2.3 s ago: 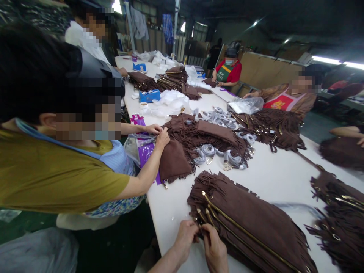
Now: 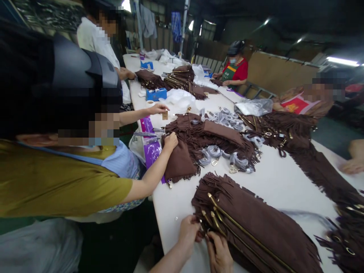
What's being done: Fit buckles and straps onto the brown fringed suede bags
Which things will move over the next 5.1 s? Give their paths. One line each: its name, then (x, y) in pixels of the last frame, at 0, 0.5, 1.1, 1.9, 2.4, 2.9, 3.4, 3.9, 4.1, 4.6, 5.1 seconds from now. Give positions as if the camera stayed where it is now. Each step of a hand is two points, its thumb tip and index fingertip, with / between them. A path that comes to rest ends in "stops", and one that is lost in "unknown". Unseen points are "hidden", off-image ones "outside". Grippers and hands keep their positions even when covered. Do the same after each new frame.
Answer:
left hand: (201, 224)/(201, 220) (204, 229)/(202, 226) (204, 235)/(207, 227) (202, 238)/(209, 233) (203, 236)/(209, 229) (203, 233)/(209, 231) (203, 232)/(206, 231) (203, 232)/(204, 232) (203, 231)/(203, 231) stops
right hand: (208, 240)/(207, 233) (205, 249)/(202, 235) (204, 233)/(202, 225) (206, 229)/(203, 230) (206, 235)/(203, 229) (205, 232)/(203, 228) (204, 234)/(204, 233) (203, 229)/(202, 228) (203, 228)/(202, 229) (205, 233)/(204, 227) (206, 228)/(203, 229)

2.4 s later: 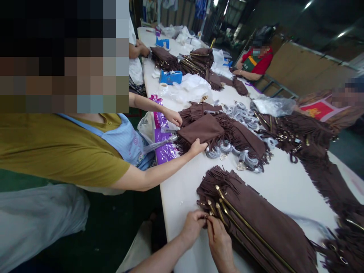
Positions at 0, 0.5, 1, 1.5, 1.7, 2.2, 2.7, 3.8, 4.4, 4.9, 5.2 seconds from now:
left hand: (206, 224)/(212, 218) (205, 221)/(211, 220) (206, 220)/(208, 219) (205, 219)/(207, 219) (206, 218)/(206, 219) stops
right hand: (209, 223)/(207, 217) (209, 220)/(207, 216) (208, 222)/(207, 221) (208, 218)/(205, 216) (208, 216)/(206, 217) (209, 221)/(207, 215) (210, 217)/(206, 217) (209, 221)/(207, 215) (207, 216)/(206, 218) (209, 225)/(208, 221) (206, 220)/(200, 223)

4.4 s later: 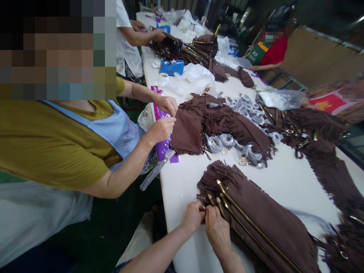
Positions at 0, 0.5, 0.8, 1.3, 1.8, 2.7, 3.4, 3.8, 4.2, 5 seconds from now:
left hand: (204, 214)/(204, 214) (206, 215)/(205, 213) (205, 211)/(205, 215) (197, 213)/(199, 217) (198, 213)/(200, 217) (199, 211)/(200, 216) (196, 212)/(198, 215) (198, 213)/(199, 216) (201, 210)/(200, 214) (198, 202)/(203, 194)
right hand: (208, 210)/(206, 212) (210, 219)/(209, 215) (207, 214)/(200, 216) (205, 215)/(202, 219) (204, 216)/(199, 219) (207, 215)/(201, 217) (205, 213)/(202, 219) (206, 213)/(202, 218) (206, 212)/(202, 219) (209, 215)/(207, 217)

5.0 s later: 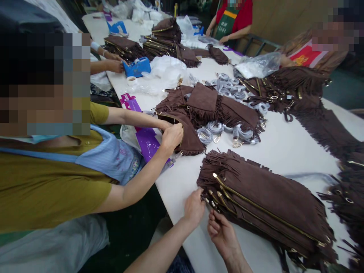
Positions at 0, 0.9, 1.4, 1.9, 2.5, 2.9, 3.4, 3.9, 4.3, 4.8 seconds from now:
small brown strap with gold buckle: (210, 208) (220, 207) (213, 206) (214, 209) (213, 211) (213, 211) (214, 214) stops
left hand: (202, 201)/(205, 190) (204, 196)/(209, 199) (209, 210)/(212, 207) (208, 211)/(216, 213) (208, 211)/(213, 210) (214, 208)/(212, 209) (213, 210)/(213, 211) stops
right hand: (214, 212)/(213, 213) (222, 210)/(222, 211) (215, 210)/(218, 208) (216, 213)/(217, 214) (215, 213)/(216, 216) (215, 214)/(216, 217) (216, 216)/(218, 220) (218, 223)/(217, 219) (216, 221)/(215, 221) (212, 219)/(217, 227)

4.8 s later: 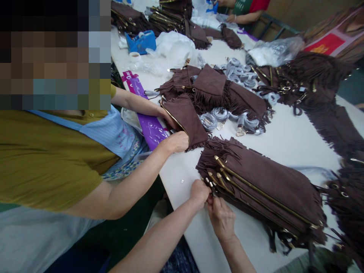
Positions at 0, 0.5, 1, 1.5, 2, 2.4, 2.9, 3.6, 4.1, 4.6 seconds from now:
left hand: (211, 192)/(211, 192) (212, 192)/(212, 194) (211, 192)/(212, 193) (211, 192)/(212, 194) (211, 191)/(213, 193) (199, 183)/(204, 175) (203, 188)/(206, 187) (208, 191)/(209, 190) (204, 195)/(210, 192) (204, 195)/(210, 191)
right hand: (210, 198)/(213, 206) (219, 202)/(217, 201) (210, 198)/(212, 203) (219, 201)/(217, 203) (215, 198)/(213, 198) (214, 192)/(214, 196) (216, 193)/(217, 197) (212, 192)/(209, 195) (208, 194)/(208, 198) (208, 195)/(208, 197)

